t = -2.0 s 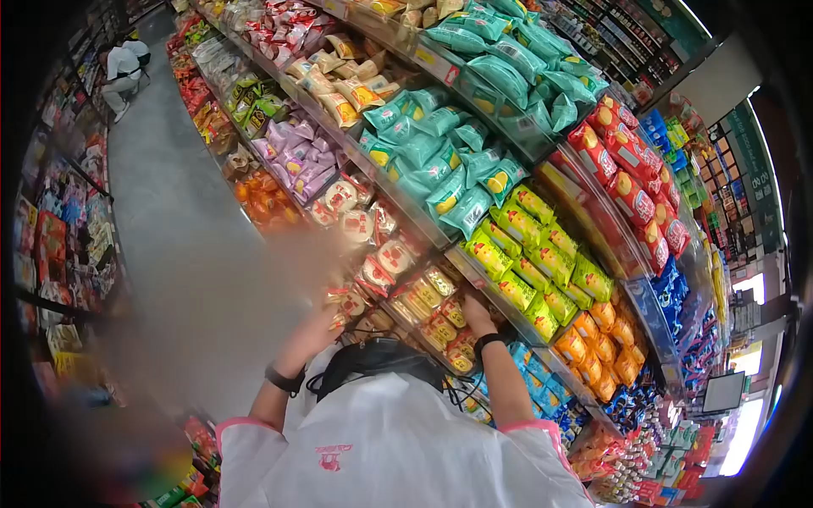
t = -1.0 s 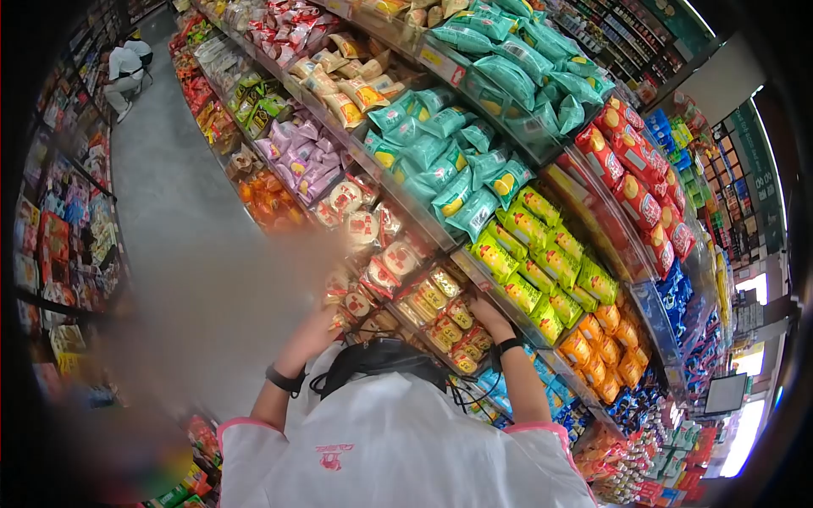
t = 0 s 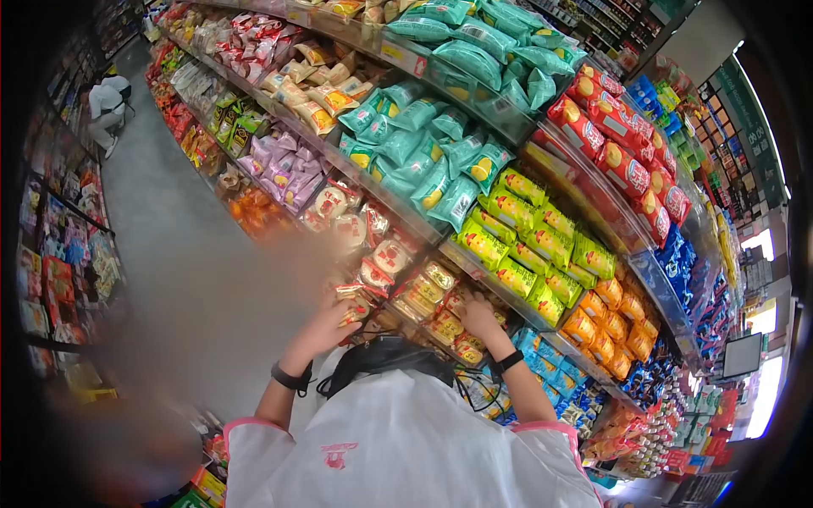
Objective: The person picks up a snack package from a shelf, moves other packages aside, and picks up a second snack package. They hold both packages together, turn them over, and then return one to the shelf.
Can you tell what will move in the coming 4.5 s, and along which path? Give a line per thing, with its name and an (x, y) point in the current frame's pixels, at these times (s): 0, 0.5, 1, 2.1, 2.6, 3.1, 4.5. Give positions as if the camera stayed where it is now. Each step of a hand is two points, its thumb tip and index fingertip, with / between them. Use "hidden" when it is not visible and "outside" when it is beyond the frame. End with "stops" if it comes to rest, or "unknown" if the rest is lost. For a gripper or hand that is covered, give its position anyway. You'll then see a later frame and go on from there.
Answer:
gold and red snack packs (bunch): (352, 309) (399, 317) (371, 314) (361, 318) stops
gold snack pack with red edges: hidden hidden hidden (455, 302) (456, 301) (451, 315) (441, 327)
left hand: (358, 327)/(353, 306) (409, 337)/(418, 297) (378, 326)/(381, 297) (365, 331)/(364, 306) (362, 332)/(359, 309) (366, 331)/(363, 308) (367, 332)/(368, 311)
right hand: (454, 309)/(467, 288) (413, 329)/(416, 290) (476, 312)/(486, 300) (452, 315)/(461, 299) (454, 311)/(467, 296) (449, 326)/(453, 315) (443, 338)/(445, 332)

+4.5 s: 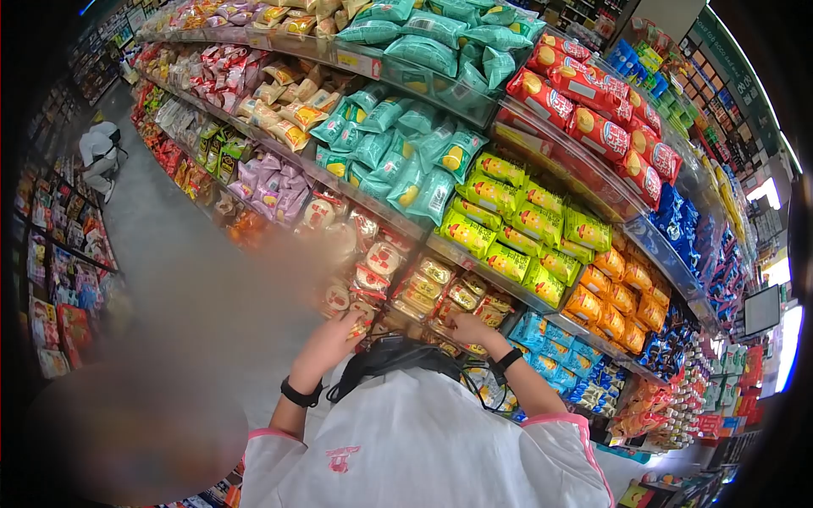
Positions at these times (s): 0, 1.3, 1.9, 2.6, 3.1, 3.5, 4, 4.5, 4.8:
gold and red snack packs (bunch): (360, 325) (355, 333) (352, 341) hidden hidden hidden hidden hidden hidden
left hand: (363, 335)/(362, 315) (359, 341)/(356, 322) (356, 349)/(353, 327) (326, 375)/(320, 360) (316, 382)/(311, 365) (317, 384)/(311, 369) (312, 380)/(306, 367) (315, 373)/(310, 362) (317, 374)/(311, 361)
right hand: (446, 332)/(449, 326) (447, 331)/(451, 325) (453, 339)/(445, 318) (452, 305)/(462, 283) (479, 288)/(482, 285) (485, 283)/(488, 283) (492, 297)/(496, 296) (502, 295)/(507, 299) (491, 292)/(497, 280)

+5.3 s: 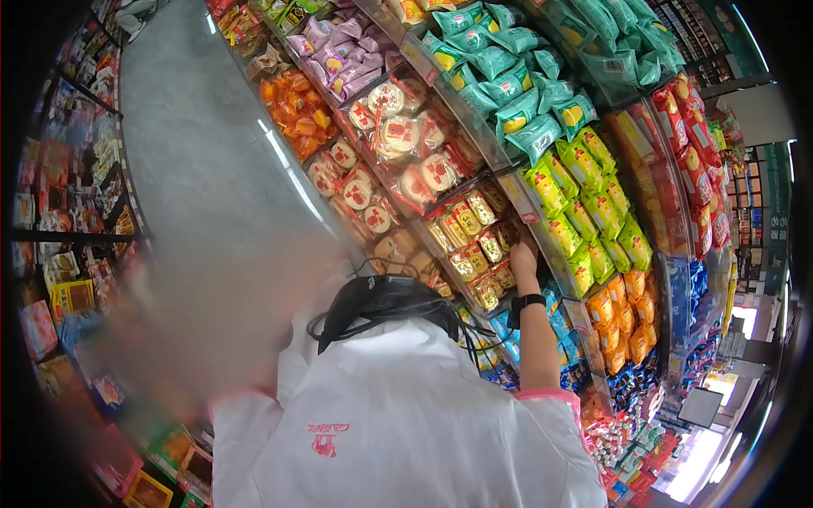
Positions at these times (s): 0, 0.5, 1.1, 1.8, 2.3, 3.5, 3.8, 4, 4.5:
gold and red snack packs (bunch): hidden hidden hidden hidden (358, 232) (358, 178) (359, 180) (364, 182) (360, 189)
right hand: (516, 241)/(518, 237) (519, 260)/(529, 256) (520, 256)/(531, 249) (521, 252)/(530, 245) (521, 284)/(532, 280) (535, 258)/(529, 257) (536, 253)/(527, 251) (538, 257)/(531, 253) (536, 253)/(537, 248)

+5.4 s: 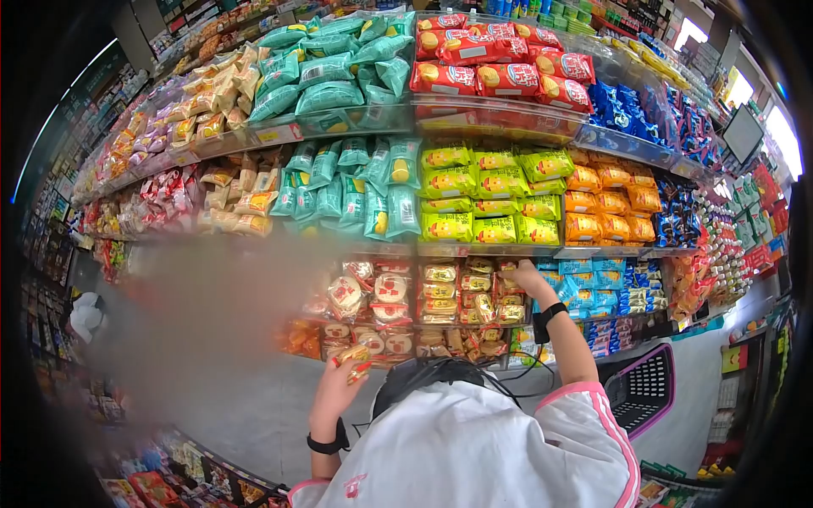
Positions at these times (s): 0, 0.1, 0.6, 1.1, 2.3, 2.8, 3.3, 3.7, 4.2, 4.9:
gold and red snack packs (bunch): (354, 362) (354, 364) (365, 355) (374, 351) (382, 405) (384, 402) (385, 399) (384, 407) (383, 409) (380, 401)
gold snack pack with red edges: (508, 268) (509, 272) (530, 367) (549, 361) hidden hidden hidden hidden hidden hidden
left hand: (366, 378)/(358, 362) (366, 380)/(358, 363) (372, 377)/(367, 358) (381, 372)/(376, 354) (398, 413)/(384, 404) (400, 412)/(386, 402) (399, 406)/(386, 396) (399, 415)/(385, 405) stops
right hand: (500, 273)/(508, 268) (506, 281)/(512, 266) (542, 355)/(537, 357) (559, 345)/(554, 346) (503, 261)/(501, 248) (500, 262)/(495, 251) (500, 270)/(496, 260) (486, 266)/(484, 255) (482, 267)/(482, 260) (481, 273)/(482, 258)

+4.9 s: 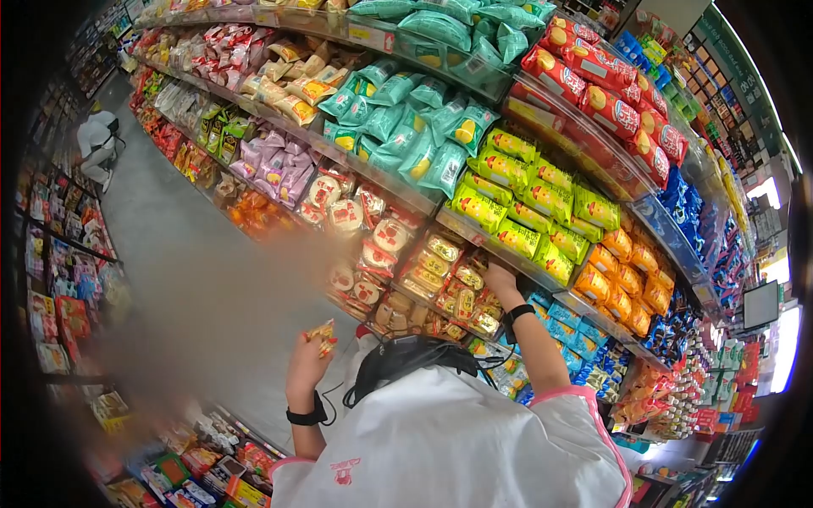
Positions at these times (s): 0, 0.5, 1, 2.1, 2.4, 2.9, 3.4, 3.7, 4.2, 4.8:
right hand: (480, 271)/(488, 257) (482, 263)/(487, 254) (469, 287)/(474, 267) (476, 270)/(482, 265) (482, 265)/(488, 256) (475, 314)/(454, 299) (511, 292)/(512, 275) (493, 275)/(497, 265) (497, 307)/(495, 284) (491, 282)/(496, 274)

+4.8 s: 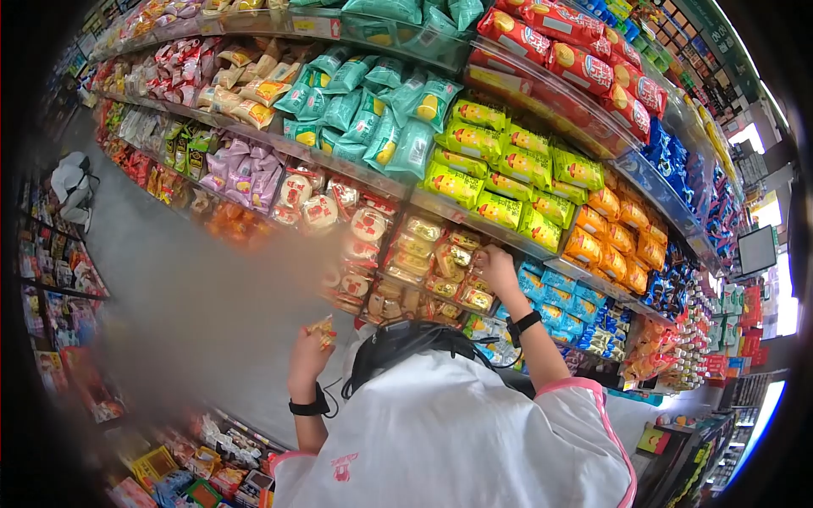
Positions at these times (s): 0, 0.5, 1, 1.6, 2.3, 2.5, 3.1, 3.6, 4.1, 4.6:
right hand: (478, 257)/(482, 248) (486, 275)/(484, 259) (487, 264)/(496, 259) (489, 263)/(489, 260) (488, 250)/(488, 245) (488, 250)/(490, 241) (487, 251)/(491, 242) (492, 264)/(485, 250) (491, 252)/(492, 236) (492, 244)/(492, 231)

